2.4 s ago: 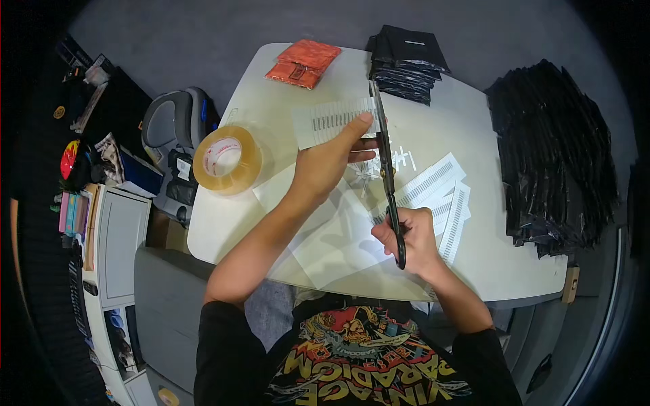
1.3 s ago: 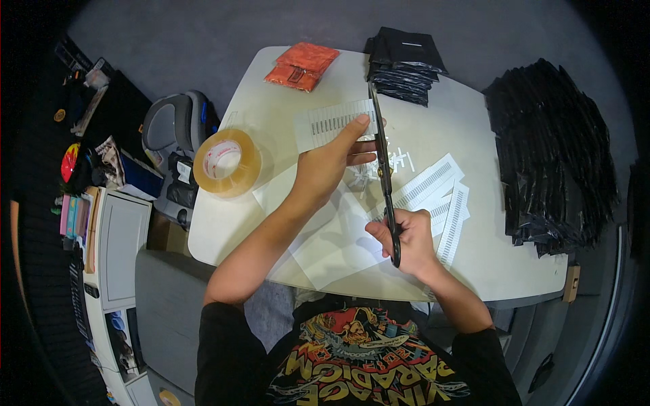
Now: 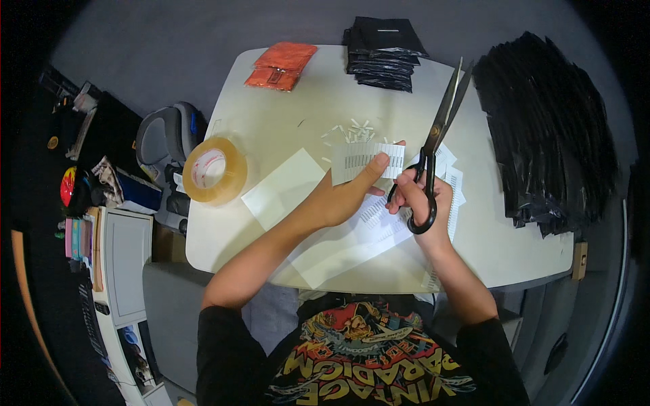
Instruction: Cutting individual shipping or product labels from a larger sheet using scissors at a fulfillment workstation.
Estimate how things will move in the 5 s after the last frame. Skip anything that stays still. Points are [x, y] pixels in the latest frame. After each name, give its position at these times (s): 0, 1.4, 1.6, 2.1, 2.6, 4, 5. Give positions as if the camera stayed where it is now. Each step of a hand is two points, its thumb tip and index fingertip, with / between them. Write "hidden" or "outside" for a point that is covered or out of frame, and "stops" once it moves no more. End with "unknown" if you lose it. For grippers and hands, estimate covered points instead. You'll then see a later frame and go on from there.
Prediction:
large black scissors: [432, 144] [374, 165] [373, 165] [371, 168] [370, 166] hidden [368, 164]
white printed label sheet: [367, 161] [315, 116] [314, 118] [313, 118] [313, 117] [308, 116] [307, 116]
left hand: [387, 153]/[398, 153] [327, 104]/[346, 110] [327, 105]/[346, 109] [325, 106]/[346, 109] stops
right hand: [401, 176]/[393, 180] [360, 229]/[381, 228] stops

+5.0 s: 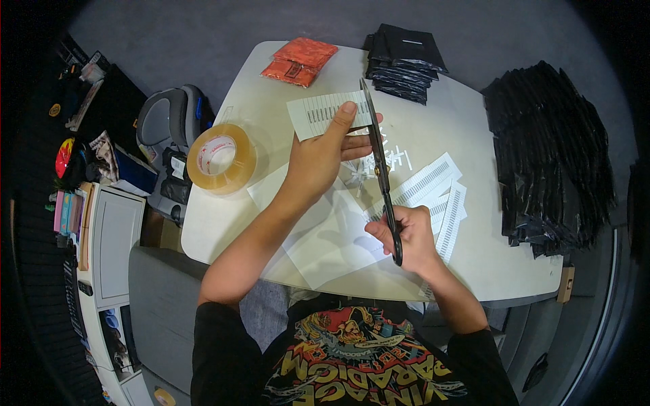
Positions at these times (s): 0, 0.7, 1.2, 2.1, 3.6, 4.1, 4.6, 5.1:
large black scissors: [381, 170] [386, 171] [395, 169] [386, 172] [377, 177] stops
left hand: [349, 102]/[364, 109] [335, 96]/[355, 106] [345, 97]/[353, 103] [342, 99]/[349, 104] [347, 105]/[354, 110] stops
right hand: [363, 227]/[388, 240] [370, 224]/[385, 239] [376, 222]/[386, 233] [368, 236]/[385, 238] [361, 237]/[375, 240] [361, 238]/[377, 241] [363, 238]/[375, 240] [359, 232]/[374, 241]

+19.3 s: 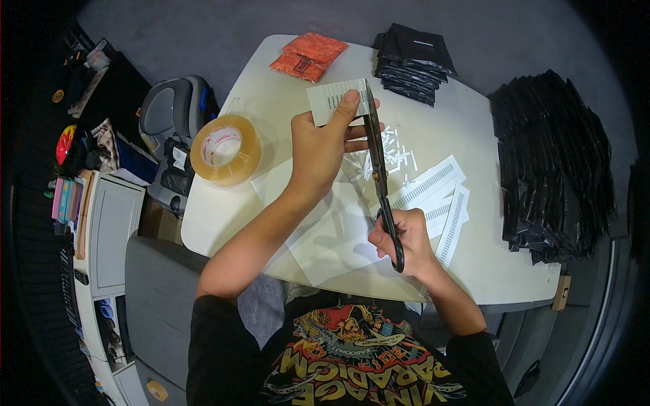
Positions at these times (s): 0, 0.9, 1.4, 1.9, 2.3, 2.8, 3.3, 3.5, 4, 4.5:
large black scissors: [379, 175] [378, 174] [377, 174] [379, 173] [379, 173] [381, 173] [381, 173] [380, 171] [401, 166] [408, 161]
white printed label sheet: [337, 101] [338, 102] [336, 101] [337, 100] [337, 100] [341, 100] [339, 100] [341, 98] [338, 103] [366, 123]
left hand: [353, 92]/[364, 99] [355, 91]/[363, 98] [355, 92]/[363, 99] [357, 92]/[362, 97] [358, 92]/[364, 97] [362, 95]/[368, 99] [361, 95]/[364, 98] [361, 94]/[366, 97] [355, 96]/[370, 109] [375, 122]/[375, 131]
right hand: [363, 235]/[383, 241] [362, 232]/[379, 241] [359, 232]/[384, 244] [359, 230]/[388, 244] [363, 230]/[385, 242] [360, 229]/[386, 243] [361, 228]/[390, 243] [363, 225]/[383, 239] [382, 204]/[391, 236] [385, 205]/[391, 225]

